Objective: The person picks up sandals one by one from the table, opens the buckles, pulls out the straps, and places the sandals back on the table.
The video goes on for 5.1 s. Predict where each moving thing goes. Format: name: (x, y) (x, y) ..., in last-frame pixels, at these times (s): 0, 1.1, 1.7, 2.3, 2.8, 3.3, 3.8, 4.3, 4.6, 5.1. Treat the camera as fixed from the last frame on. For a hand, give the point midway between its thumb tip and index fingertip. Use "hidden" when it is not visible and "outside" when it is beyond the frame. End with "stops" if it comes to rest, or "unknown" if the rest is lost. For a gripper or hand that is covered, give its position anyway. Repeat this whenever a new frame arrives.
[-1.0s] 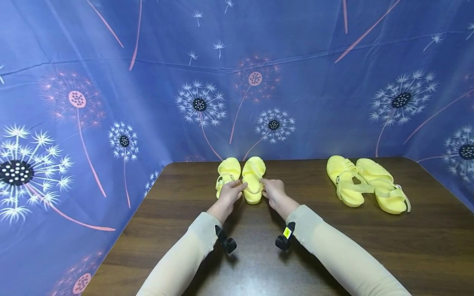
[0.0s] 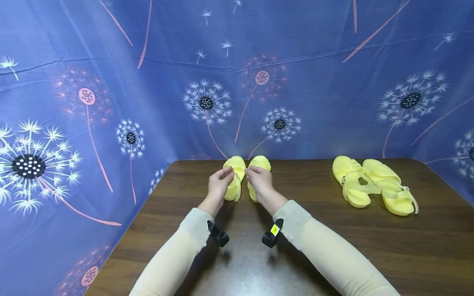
yellow sandal with buckle strap: (234, 178) (232, 178) (232, 178) (230, 183) (229, 182) (234, 176) (250, 173) (267, 174) (277, 176) (286, 187)
left hand: (237, 171) (227, 178) (228, 182) (226, 189) (226, 190) (231, 184) (247, 182) (266, 181) (275, 184) (285, 196)
right hand: (251, 168) (240, 178) (238, 182) (233, 190) (234, 189) (239, 183) (256, 183) (276, 182) (286, 185) (296, 198)

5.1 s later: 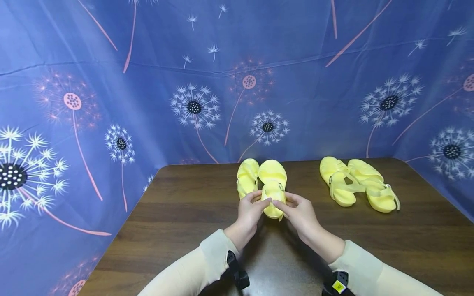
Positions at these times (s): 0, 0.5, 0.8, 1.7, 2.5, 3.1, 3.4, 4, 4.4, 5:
yellow sandal with buckle strap: (273, 188) (277, 200) (278, 207) (279, 208) stops
left hand: (273, 197) (278, 211) (278, 216) (287, 201) (292, 208) stops
right hand: (283, 199) (288, 212) (288, 218) (296, 217) (295, 218) (296, 217) (296, 215) (296, 221) (298, 218) (297, 226)

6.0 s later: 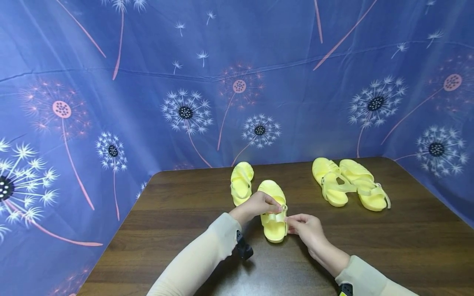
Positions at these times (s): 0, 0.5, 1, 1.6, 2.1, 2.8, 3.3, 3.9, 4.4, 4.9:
right hand: (292, 222) (292, 221) (291, 223) (290, 217) (289, 224) (292, 214) (294, 205) (294, 201) (294, 199) (293, 209)

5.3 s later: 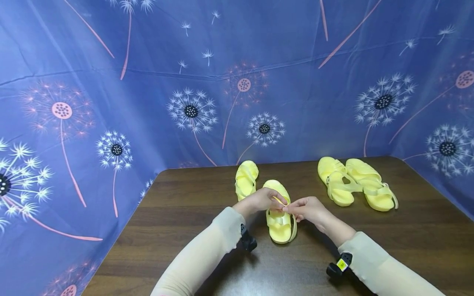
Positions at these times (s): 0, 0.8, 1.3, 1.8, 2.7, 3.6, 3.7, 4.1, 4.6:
left hand: (290, 208) (285, 207) (285, 202) (291, 208) (281, 200) (271, 195) (270, 193) (269, 187) (269, 193)

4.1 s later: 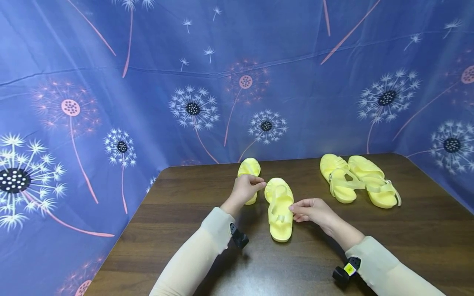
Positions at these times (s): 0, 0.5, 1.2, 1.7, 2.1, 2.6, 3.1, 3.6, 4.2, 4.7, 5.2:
yellow sandal with buckle strap: (280, 210) (279, 209) (279, 209) (279, 209) (279, 209) (279, 207) (276, 194) (262, 180) (234, 176) (222, 176) (220, 177)
left hand: (270, 184) (270, 190) (269, 203) (273, 214) (278, 217) (278, 215) (276, 205) (261, 191) (233, 186) (221, 186) (218, 187)
right hand: (295, 210) (296, 207) (297, 209) (297, 214) (292, 216) (290, 215) (289, 204) (274, 189) (245, 183) (231, 184) (229, 185)

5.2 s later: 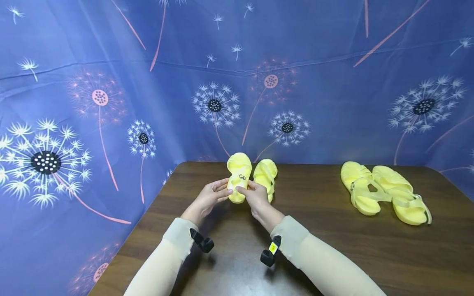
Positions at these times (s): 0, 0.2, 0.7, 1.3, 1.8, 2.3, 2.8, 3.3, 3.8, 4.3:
left hand: (235, 186) (235, 187) (238, 191) (239, 188) (233, 184) (237, 175) (249, 172) (266, 171) (280, 172) (300, 176)
right hand: (246, 185) (245, 186) (250, 189) (250, 186) (251, 184) (250, 175) (264, 170) (281, 168) (297, 167) (320, 169)

